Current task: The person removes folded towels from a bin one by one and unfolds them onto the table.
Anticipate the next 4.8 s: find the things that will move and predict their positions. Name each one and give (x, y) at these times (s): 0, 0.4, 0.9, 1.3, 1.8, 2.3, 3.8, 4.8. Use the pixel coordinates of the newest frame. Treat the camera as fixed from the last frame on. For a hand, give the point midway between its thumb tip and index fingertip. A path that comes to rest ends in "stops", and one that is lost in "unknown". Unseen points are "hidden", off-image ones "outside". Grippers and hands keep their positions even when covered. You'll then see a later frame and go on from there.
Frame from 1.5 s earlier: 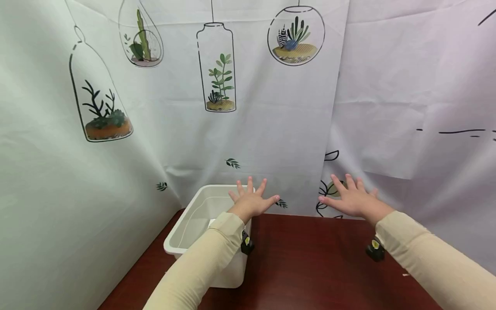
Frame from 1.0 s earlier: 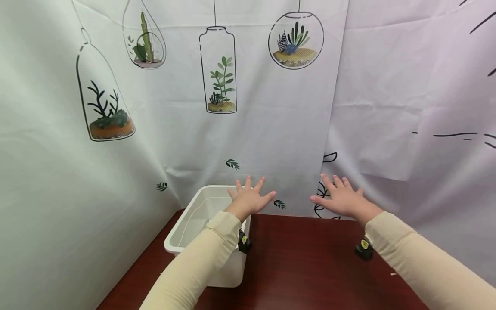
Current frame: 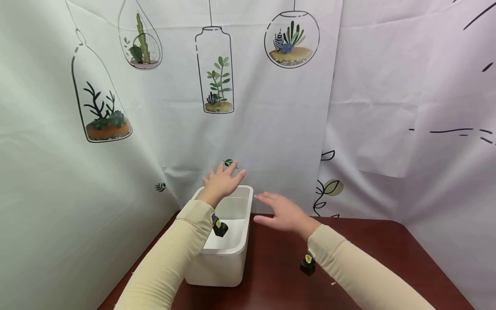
right hand: (252, 209) (242, 235) (239, 250) (241, 255) (241, 264) (239, 266) stops

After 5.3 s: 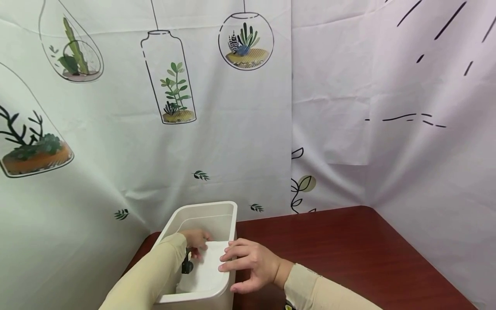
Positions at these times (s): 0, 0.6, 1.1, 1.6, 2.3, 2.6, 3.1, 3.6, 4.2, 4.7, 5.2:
white towel: (206, 266) (204, 267) (201, 264) (204, 251) (196, 233) (193, 229) (196, 216) (199, 203) (202, 193) (207, 193) (215, 192)
left hand: (204, 253) (205, 250) (204, 243) (199, 227) (190, 210) (187, 204) (186, 191) (185, 177) (187, 168) (196, 164) (204, 163)
right hand: (219, 285) (219, 285) (218, 284) (217, 281) (215, 273) (214, 271) (214, 271) (212, 268) (222, 205) (228, 162) (231, 164)

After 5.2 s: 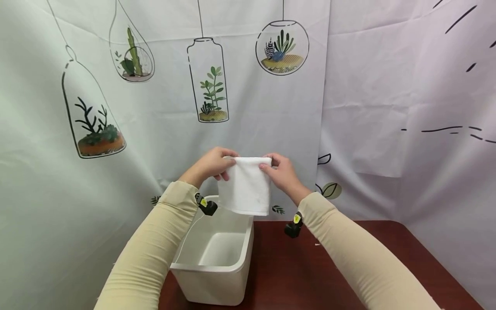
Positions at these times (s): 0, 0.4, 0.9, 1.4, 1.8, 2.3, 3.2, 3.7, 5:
white towel: (246, 185) (255, 183) (265, 192) (280, 210) (290, 234) (300, 266) (301, 288) (303, 282) (303, 280)
left hand: (233, 161) (239, 160) (250, 168) (264, 186) (275, 209) (282, 238) (285, 263) (288, 254) (290, 260)
right hand: (258, 163) (267, 160) (279, 169) (296, 186) (308, 208) (318, 239) (318, 264) (316, 256) (308, 258)

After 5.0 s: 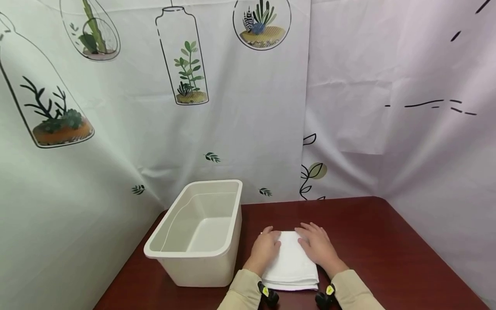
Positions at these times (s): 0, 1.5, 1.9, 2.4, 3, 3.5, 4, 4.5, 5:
white towel: (291, 260) (287, 260) (287, 260) (287, 261) (288, 258) (286, 251) (287, 246) (287, 244) (291, 254)
left hand: (277, 242) (266, 258) (263, 261) (260, 257) (261, 259) (262, 268) (271, 273) (274, 281) (278, 296)
right hand: (295, 239) (307, 275) (306, 285) (304, 267) (300, 236) (298, 217) (294, 206) (293, 199) (295, 199)

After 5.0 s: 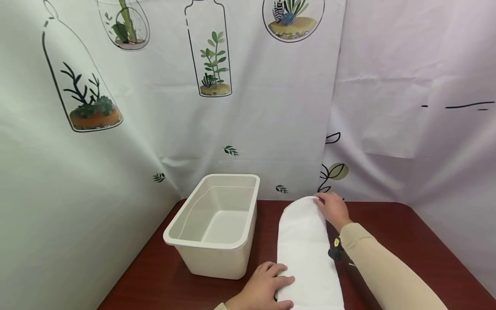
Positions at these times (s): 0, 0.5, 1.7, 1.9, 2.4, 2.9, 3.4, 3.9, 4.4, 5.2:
right hand: (314, 199) (310, 211) (283, 236) (282, 232) (281, 230) (277, 229) (278, 227) (282, 221) (293, 219) (320, 217)

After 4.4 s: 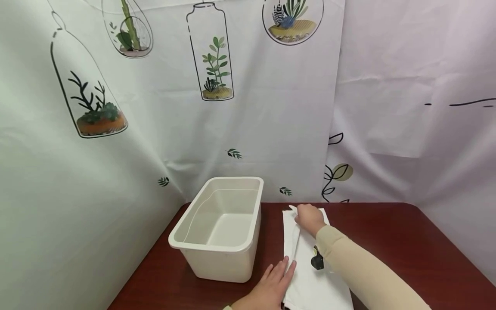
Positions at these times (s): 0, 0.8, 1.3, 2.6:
white towel: (312, 258) (316, 258) (320, 258) (339, 260)
right hand: (297, 221) (324, 218) (347, 223) (390, 233)

